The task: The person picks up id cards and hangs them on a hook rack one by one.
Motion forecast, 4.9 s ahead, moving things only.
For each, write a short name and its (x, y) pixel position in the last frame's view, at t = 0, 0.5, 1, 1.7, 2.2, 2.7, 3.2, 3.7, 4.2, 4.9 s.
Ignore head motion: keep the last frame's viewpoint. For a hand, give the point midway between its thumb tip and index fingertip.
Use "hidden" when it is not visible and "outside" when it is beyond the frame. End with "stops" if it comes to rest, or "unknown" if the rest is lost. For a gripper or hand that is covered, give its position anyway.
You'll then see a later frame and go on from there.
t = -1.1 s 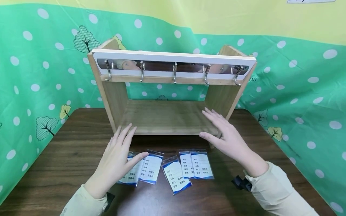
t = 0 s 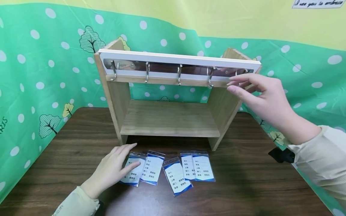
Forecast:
blue and white ID card: (132, 170) (132, 170) (132, 170) (132, 170) (132, 170) (133, 171) (133, 171) (133, 168) (128, 161) (129, 148)
left hand: (142, 154) (139, 163) (137, 167) (136, 167) (136, 167) (137, 167) (136, 164) (133, 159) (133, 149) (134, 135)
right hand: (236, 85) (255, 62) (256, 57) (256, 60) stops

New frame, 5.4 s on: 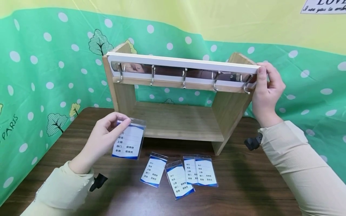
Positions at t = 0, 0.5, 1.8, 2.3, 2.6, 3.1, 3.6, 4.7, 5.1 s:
blue and white ID card: (129, 139) (124, 123) (121, 102) (119, 103) (118, 104) (118, 105) (120, 101) (121, 97) (121, 97)
left hand: (134, 122) (125, 106) (121, 80) (122, 80) (123, 80) (124, 79) (124, 78) (113, 93) (116, 107)

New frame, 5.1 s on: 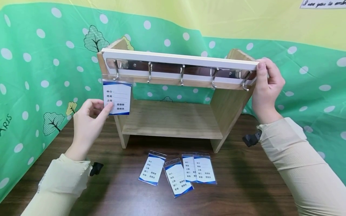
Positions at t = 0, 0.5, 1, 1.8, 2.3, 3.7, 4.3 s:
left hand: (112, 105) (119, 115) (131, 124) (146, 134) (151, 136) (161, 158) (158, 164)

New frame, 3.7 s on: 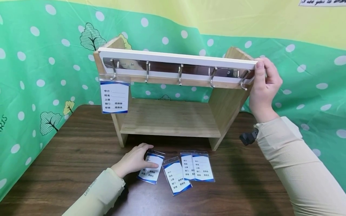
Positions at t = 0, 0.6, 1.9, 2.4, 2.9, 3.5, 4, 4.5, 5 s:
blue and white ID card: (151, 167) (151, 167) (155, 162) (155, 153) (154, 143) (149, 125) (149, 116) (148, 108) (146, 103)
left hand: (160, 157) (157, 163) (158, 150) (159, 143) (155, 130) (148, 113) (147, 100) (149, 92) (146, 82)

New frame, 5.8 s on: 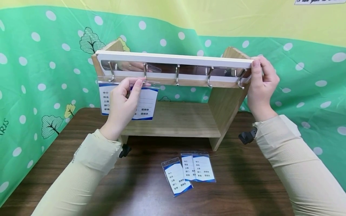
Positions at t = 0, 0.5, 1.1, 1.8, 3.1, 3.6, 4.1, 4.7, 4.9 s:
left hand: (148, 80) (147, 79) (147, 79) (147, 80) (141, 94) (141, 103) (144, 112) (149, 122) (153, 126)

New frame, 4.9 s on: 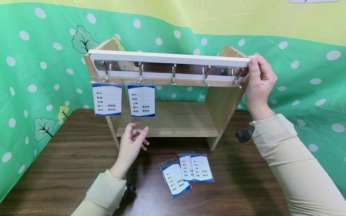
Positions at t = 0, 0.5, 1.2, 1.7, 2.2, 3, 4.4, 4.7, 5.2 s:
left hand: (149, 127) (162, 138) (173, 151) (175, 156) (177, 164) (178, 170) (174, 169) (174, 170) (170, 164)

